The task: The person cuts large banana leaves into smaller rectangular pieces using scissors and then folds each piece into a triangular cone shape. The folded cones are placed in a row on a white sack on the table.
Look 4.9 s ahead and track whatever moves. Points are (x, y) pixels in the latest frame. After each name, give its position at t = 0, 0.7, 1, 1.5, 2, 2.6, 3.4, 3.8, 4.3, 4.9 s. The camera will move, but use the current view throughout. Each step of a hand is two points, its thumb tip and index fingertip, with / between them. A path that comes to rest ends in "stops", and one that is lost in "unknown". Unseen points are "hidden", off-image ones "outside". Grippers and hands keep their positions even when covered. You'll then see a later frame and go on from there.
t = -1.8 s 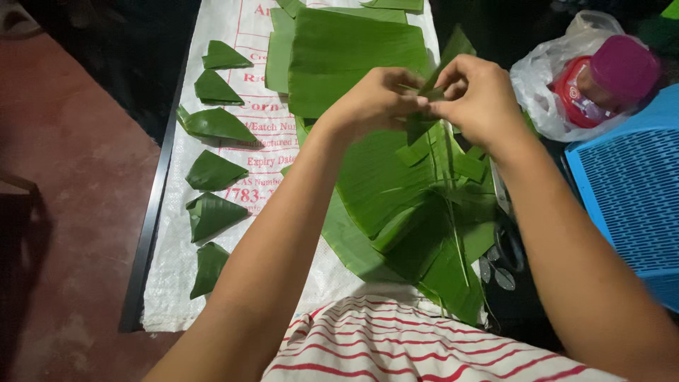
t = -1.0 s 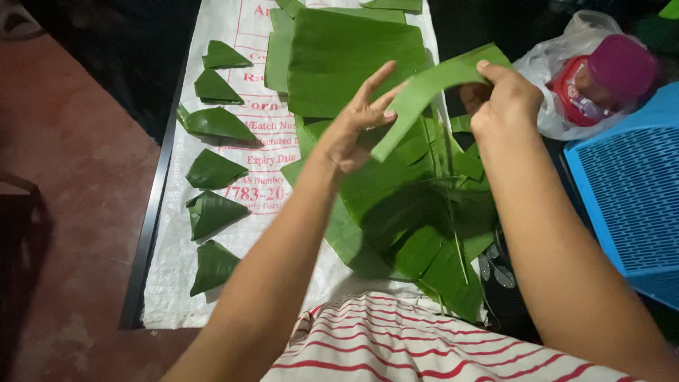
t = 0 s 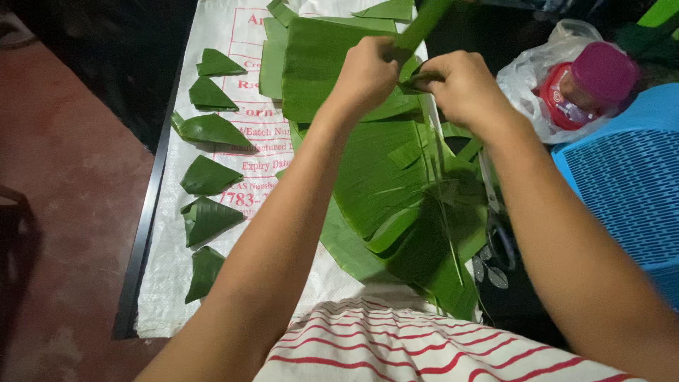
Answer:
banana leaf strip: (412, 48) (424, 53) (433, 47) (437, 44) (439, 41) (438, 56) (429, 53) (427, 59) (432, 58) (430, 63)
left hand: (395, 60)/(398, 41) (421, 66)/(421, 54) (413, 62)/(417, 54) (406, 65)/(412, 52) (414, 71)/(408, 52) (410, 66)/(421, 56) (406, 67)/(414, 47) (407, 69)/(419, 50) (407, 65)/(421, 46) (416, 75)/(430, 58)
right hand: (428, 84)/(418, 75) (421, 76)/(446, 25) (431, 53)/(431, 52) (427, 63)/(435, 58) (448, 48)/(440, 52) (464, 34)/(460, 24) (450, 41)/(452, 21) (446, 43)/(442, 37) (445, 43)/(445, 37) (413, 76)/(425, 63)

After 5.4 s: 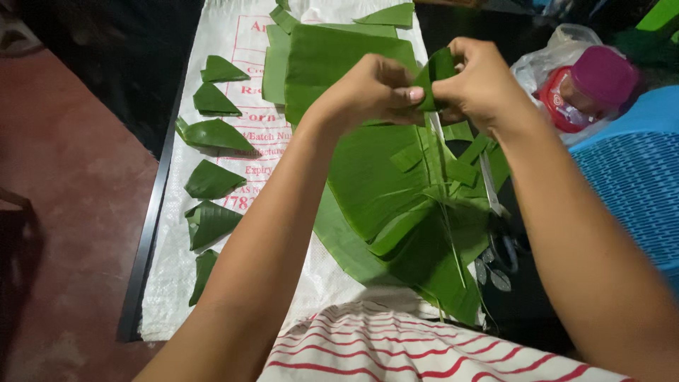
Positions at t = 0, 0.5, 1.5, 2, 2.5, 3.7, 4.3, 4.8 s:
banana leaf strip: (435, 76) (437, 68) (431, 69) (430, 86) (436, 98) (435, 65) (414, 65) (401, 60)
left hand: (421, 92)/(419, 92) (422, 76)/(421, 85) (418, 81)/(413, 87) (423, 88)/(408, 100) (430, 79)/(425, 97) (417, 39)/(417, 72) (413, 81)/(408, 89) (392, 59)/(388, 78)
right hand: (429, 88)/(436, 69) (449, 50)/(432, 56) (445, 67)/(444, 60) (439, 61)/(440, 81) (437, 65)/(440, 83) (450, 42)/(450, 73) (417, 101)/(422, 99) (395, 99)/(403, 94)

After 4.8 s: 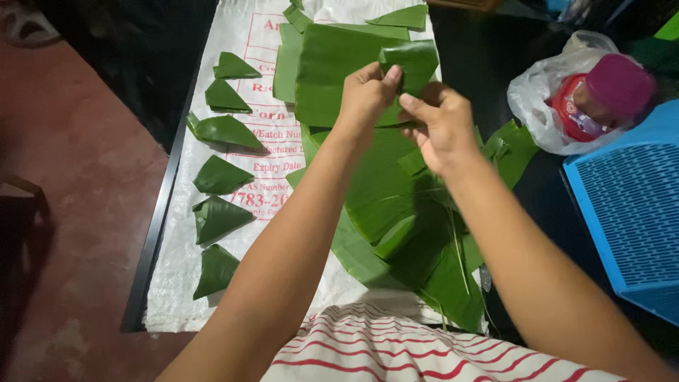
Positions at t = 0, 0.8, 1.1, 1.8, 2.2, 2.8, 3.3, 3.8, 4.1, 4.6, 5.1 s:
banana leaf strip: (414, 64) (400, 91) (396, 91) (339, 89) (275, 67) (264, 178) (352, 162) (291, 199) (331, 181) (387, 173) (285, 267)
pile of large banana leaves: (395, 170) (395, 170) (395, 170) (395, 170) (395, 170) (395, 170) (395, 170) (395, 170) (368, 149) (407, 131) (396, 150)
white sack with red print: (276, 167) (276, 167) (276, 167) (276, 167) (276, 167) (276, 167) (280, 179) (281, 169) (285, 171) (309, 167) (296, 170)
left hand: (405, 63)/(400, 81) (381, 81)/(374, 82) (382, 80)/(375, 90) (325, 62)/(323, 86) (264, 68)/(268, 76) (202, 108)/(207, 114) (211, 153)/(212, 152) (178, 198)/(176, 195) (176, 194)/(173, 198) (172, 195)/(172, 194) (174, 201)/(165, 203)
right hand: (406, 103)/(415, 98) (412, 93)/(413, 98) (414, 86)/(412, 96) (361, 86)/(357, 92) (297, 70)/(297, 68) (281, 181)/(283, 178) (361, 167)/(367, 164) (304, 198)/(310, 194) (345, 183)/(350, 178) (399, 172)/(402, 169) (299, 263)/(302, 262)

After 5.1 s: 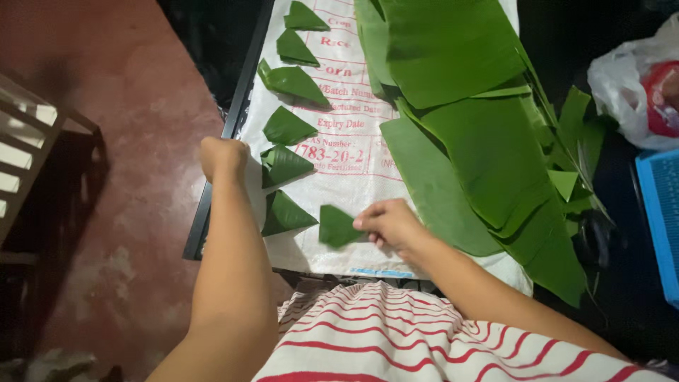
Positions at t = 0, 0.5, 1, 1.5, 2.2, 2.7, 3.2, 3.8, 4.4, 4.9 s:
pile of large banana leaves: (467, 127) (467, 127) (467, 127) (467, 134) (491, 140) (495, 110) (533, 114) (531, 123) (535, 120) (514, 109)
white sack with red print: (361, 133) (359, 132) (365, 123) (365, 123) (375, 136) (368, 131) (382, 134) (376, 107) stops
left hand: (237, 149)/(227, 150) (240, 148)/(230, 151) (294, 89)/(274, 82) (406, 97)/(375, 87) (381, 83)/(371, 87) (253, 117)/(244, 118) (235, 135)/(229, 138) (316, 73)/(309, 63) (540, 93)/(540, 74) (557, 77)/(554, 70)
right hand: (354, 225)/(356, 224) (355, 228)/(357, 233) (433, 187)/(436, 183) (513, 192)/(534, 186) (558, 187)/(606, 179) (397, 152)/(403, 122) (463, 141)/(471, 133) (505, 140)/(509, 138) (601, 127)/(595, 130) (571, 61)/(574, 71)

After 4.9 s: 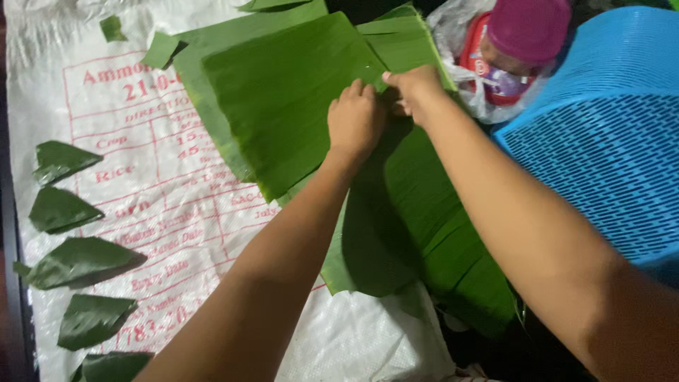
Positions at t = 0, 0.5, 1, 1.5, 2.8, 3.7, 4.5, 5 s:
banana leaf strip: hidden (379, 95) (374, 94) (372, 95) (353, 140) (390, 216) (382, 202) (338, 185)
black-handled scissors: hidden hidden hidden hidden hidden hidden (552, 239) (514, 313)
left hand: (374, 104)/(368, 98) (361, 100)/(368, 70) (344, 92)/(344, 64) (373, 83)/(355, 86) (259, 98)/(273, 114) (382, 228)/(383, 214) (394, 208)/(393, 195) (364, 162)/(363, 168)
right hand: (382, 74)/(391, 79) (381, 80)/(382, 78) (381, 89)/(382, 88) (378, 92)/(381, 90) (460, 115)/(469, 104) (443, 172)/(440, 179) (543, 238)/(553, 249) (519, 319)/(456, 290)

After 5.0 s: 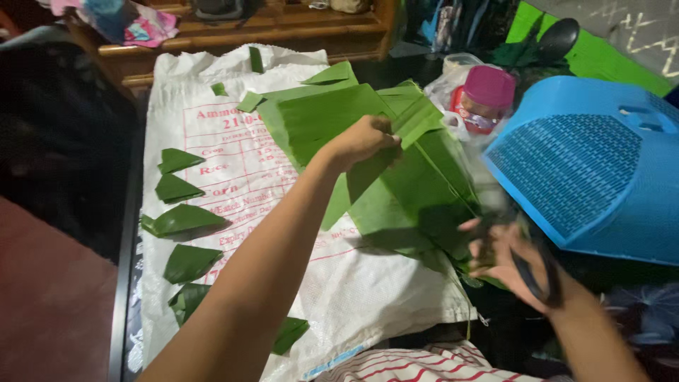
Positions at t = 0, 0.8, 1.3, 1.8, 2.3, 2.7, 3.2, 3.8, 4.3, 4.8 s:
banana leaf strip: (380, 157) (360, 148) (368, 164) (371, 181) (394, 144) (358, 124) (362, 122) (396, 109) (339, 89) (366, 71)
black-handled scissors: (511, 228) (420, 212) (422, 215) (456, 227) (399, 283) stops
left hand: (399, 139)/(397, 146) (382, 128)/(377, 139) (395, 154)/(390, 162) (382, 138)/(387, 145) (348, 96)/(364, 92) (332, 105)/(330, 101) (319, 89)/(320, 93) (384, 142)/(368, 146) (329, 95)/(326, 93) (356, 78)/(360, 87)
right hand: (515, 229)/(470, 231) (411, 252)/(407, 237) (416, 262)/(419, 242) (467, 254)/(485, 237) (449, 178)/(429, 178) (389, 159)/(394, 152) (395, 148)/(402, 138) (427, 96)/(438, 94) (382, 111)/(385, 101) (382, 109)/(379, 95)

